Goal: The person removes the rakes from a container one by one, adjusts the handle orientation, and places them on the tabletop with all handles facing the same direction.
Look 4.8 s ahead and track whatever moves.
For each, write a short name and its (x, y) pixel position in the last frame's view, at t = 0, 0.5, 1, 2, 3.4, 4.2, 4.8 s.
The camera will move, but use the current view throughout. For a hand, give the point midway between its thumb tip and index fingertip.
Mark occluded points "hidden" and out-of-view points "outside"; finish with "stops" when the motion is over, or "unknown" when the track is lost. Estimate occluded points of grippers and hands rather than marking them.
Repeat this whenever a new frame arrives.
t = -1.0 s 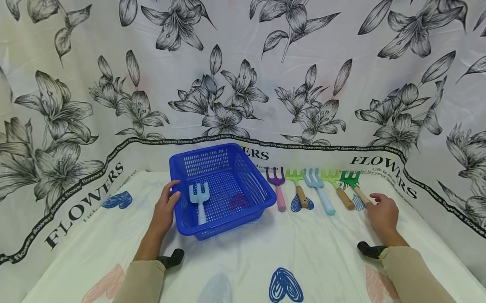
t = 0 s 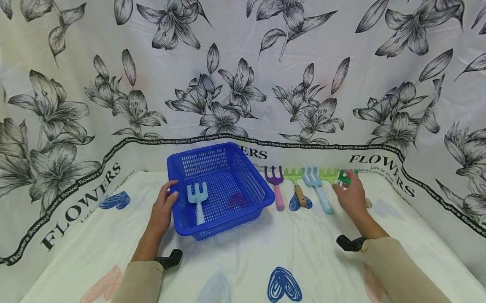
right hand: (338, 177) (317, 171) (298, 169) (274, 176) (224, 189) (202, 187) (187, 204)

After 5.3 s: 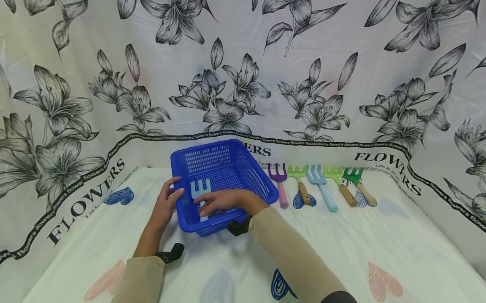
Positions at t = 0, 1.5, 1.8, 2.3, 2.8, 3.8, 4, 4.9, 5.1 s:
light blue plastic toy rake: (202, 197) (211, 193) (211, 190) (221, 175) (220, 187) (222, 188) (224, 189) (229, 179) (228, 180)
right hand: (191, 210) (202, 209) (199, 198) (208, 178) (207, 186) (198, 206) (199, 210) (206, 190) (213, 186)

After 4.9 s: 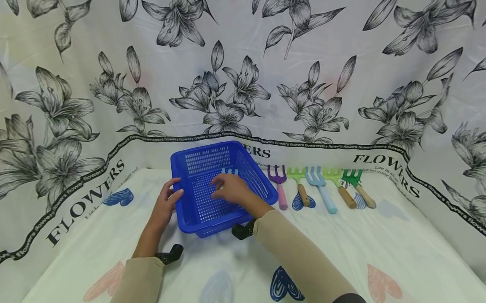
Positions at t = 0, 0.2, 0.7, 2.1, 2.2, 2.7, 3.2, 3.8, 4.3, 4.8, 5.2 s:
light blue plastic toy rake: (229, 180) (228, 181) (239, 176) (257, 180) (257, 179) (271, 186) (285, 174) (315, 168) (337, 175) (353, 176) (367, 177)
right hand: (206, 191) (213, 187) (233, 177) (272, 172) (274, 171) (295, 170) (313, 163) (339, 163) (358, 170) (374, 171) (383, 173)

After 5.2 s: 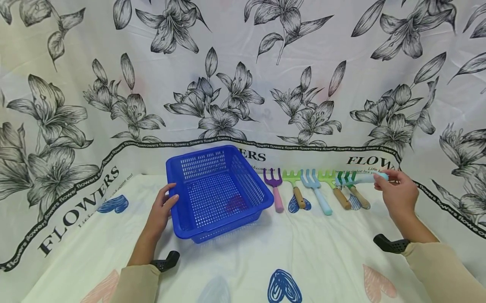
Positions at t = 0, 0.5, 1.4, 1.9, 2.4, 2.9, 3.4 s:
light blue plastic toy rake: (360, 178) (366, 180) (380, 187) (381, 187) (378, 188) stops
right hand: (376, 174) (385, 177) (402, 187) (400, 198) (399, 207) (396, 212) (397, 214)

